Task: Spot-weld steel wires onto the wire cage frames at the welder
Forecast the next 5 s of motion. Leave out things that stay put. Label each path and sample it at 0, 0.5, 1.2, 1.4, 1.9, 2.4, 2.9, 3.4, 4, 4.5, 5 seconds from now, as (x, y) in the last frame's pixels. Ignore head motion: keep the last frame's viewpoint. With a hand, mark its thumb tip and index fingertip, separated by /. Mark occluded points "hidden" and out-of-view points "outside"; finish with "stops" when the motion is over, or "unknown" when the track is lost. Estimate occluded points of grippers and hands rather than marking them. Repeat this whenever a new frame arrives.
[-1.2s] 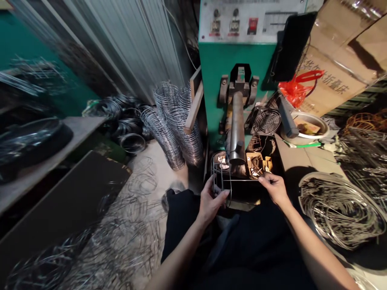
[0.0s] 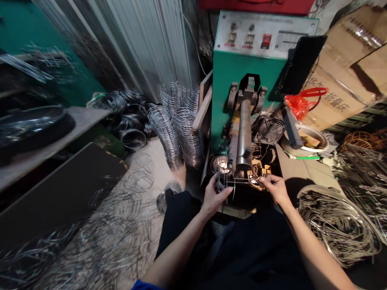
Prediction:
wire cage frame: (233, 180) (232, 178) (233, 182) (234, 181) (234, 187) (220, 190) (229, 192) (230, 189) stops
U-shaped steel wire: hidden hidden hidden hidden (319, 198) (278, 194) (264, 192) (248, 187) stops
left hand: (232, 187)/(221, 173) (231, 186)/(221, 172) (231, 187)/(222, 174) (233, 187)/(223, 173) (236, 203)/(223, 185) (218, 207)/(210, 189) (226, 209)/(215, 192) (228, 205)/(217, 189) (230, 201)/(218, 185) (230, 197)/(220, 183) (231, 202)/(220, 184)

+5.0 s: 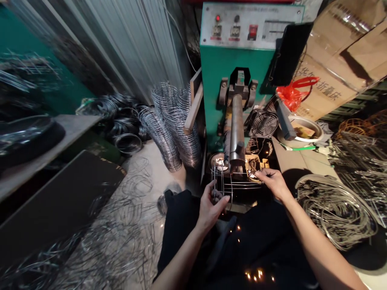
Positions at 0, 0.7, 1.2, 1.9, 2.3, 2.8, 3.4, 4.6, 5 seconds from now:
wire cage frame: (229, 184) (226, 228) (228, 232) (230, 191) (228, 187) (228, 184) (229, 183) (227, 176) (228, 177)
U-shaped steel wire: (244, 180) (248, 226) (248, 233) (246, 188) (242, 183) (240, 179) (242, 178) hidden hidden
left hand: (229, 198)/(217, 182) (204, 217)/(205, 207) (210, 230)/(212, 220) (229, 216)/(223, 204) (228, 207)/(221, 191) (228, 201)/(221, 186) (230, 199)/(222, 184) (229, 188)/(223, 180) (229, 188)/(223, 180)
right hand: (256, 173)/(268, 182) (252, 207)/(247, 201) (257, 221)/(257, 222) (255, 183)/(266, 191) (250, 177)/(264, 183) (249, 172)/(263, 177) (256, 174)/(262, 177) (247, 171)/(253, 177) (249, 172)/(253, 175)

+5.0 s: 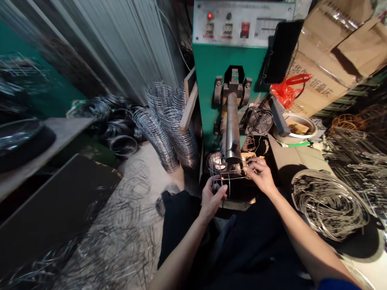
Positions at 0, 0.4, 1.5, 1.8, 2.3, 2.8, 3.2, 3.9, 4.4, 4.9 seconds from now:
wire cage frame: (225, 176) (245, 248) (238, 246) (237, 240) (237, 239) (235, 236) (236, 236) (239, 217) (252, 223) (251, 231)
left hand: (226, 186)/(220, 179) (220, 283)/(219, 270) (224, 190)/(225, 193) (221, 186)/(221, 191) (216, 180)/(218, 185) (215, 177)/(218, 181) (215, 177)/(217, 184) (232, 200)/(229, 201) (244, 206)/(239, 204) (242, 216)/(234, 211)
right hand: (246, 169)/(249, 173) (257, 202)/(258, 207) (246, 192)/(242, 187) (244, 186)/(241, 182) (242, 180)/(238, 177) (240, 177)/(236, 173) (240, 176)/(237, 175) (250, 196)/(247, 188) (315, 252)/(317, 251) (329, 259)/(328, 253)

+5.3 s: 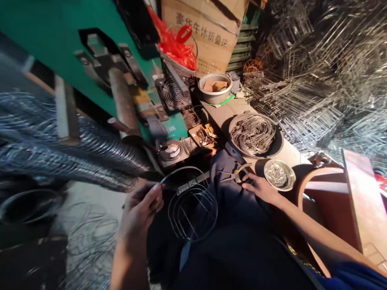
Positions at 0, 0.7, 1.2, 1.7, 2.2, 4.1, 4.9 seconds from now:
wire cage frame: (190, 205) (187, 210) (189, 213) (184, 214) (190, 217) (197, 205) (198, 210)
pliers: (236, 175) (217, 191) (200, 186) (198, 185) (209, 190) (240, 161) hidden
left hand: (161, 187)/(160, 189) (169, 188)/(170, 192) (176, 188)/(177, 194) (173, 189)/(176, 195) (182, 193)/(186, 202) (185, 195)/(184, 183) (168, 184)/(172, 183)
right hand: (242, 185)/(242, 182) (229, 202)/(222, 198) (205, 195)/(197, 193) (197, 193)/(196, 190) (202, 203)/(204, 199) (237, 159)/(236, 160) (193, 172)/(192, 171)

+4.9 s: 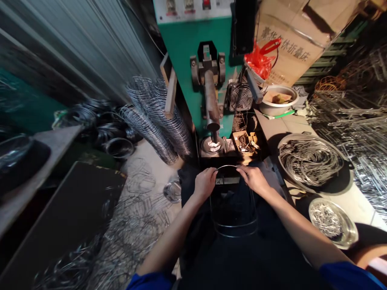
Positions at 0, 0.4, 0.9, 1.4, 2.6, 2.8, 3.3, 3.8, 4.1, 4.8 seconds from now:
wire cage frame: (233, 206) (233, 207) (230, 198) (231, 192) (232, 190) (232, 189) (234, 190) (229, 188) (228, 182) (225, 168)
left hand: (216, 172)/(218, 172) (215, 167)/(216, 171) (207, 156)/(210, 161) (203, 153)/(207, 155) (204, 150)/(205, 156) (204, 150)/(205, 156) (204, 150)/(206, 155) (205, 149)/(206, 153) (200, 176)/(205, 174) (226, 182)/(203, 166)
right hand: (238, 171)/(236, 170) (236, 166)/(232, 165) (230, 153)/(228, 153) (228, 147)/(226, 147) (226, 144)/(226, 148) (225, 144)/(226, 148) (224, 144)/(226, 149) (231, 148)/(232, 155) (243, 150)/(239, 151) (316, 213)/(323, 222)

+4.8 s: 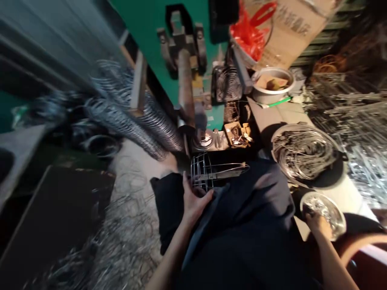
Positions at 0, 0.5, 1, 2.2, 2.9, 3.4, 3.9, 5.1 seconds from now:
wire cage frame: (210, 172) (196, 173) (189, 170) (180, 160) (176, 152) (184, 156) (225, 207) (198, 178)
small metal piece: hidden (315, 203) (214, 162) (196, 149) (197, 144) hidden hidden hidden
left hand: (211, 190)/(185, 172) (199, 188)/(174, 172) (194, 187)/(168, 171) (187, 173)/(159, 161) (182, 164)/(155, 150) (189, 177)/(178, 174) (194, 195)/(202, 194) (190, 188)/(193, 179)
right hand: (306, 210)/(312, 219) (310, 198)/(319, 203) (219, 166)/(214, 165) (202, 153)/(194, 153) (203, 144)/(200, 144) (274, 160)/(276, 156) (301, 210)/(310, 215) (223, 174)/(220, 170)

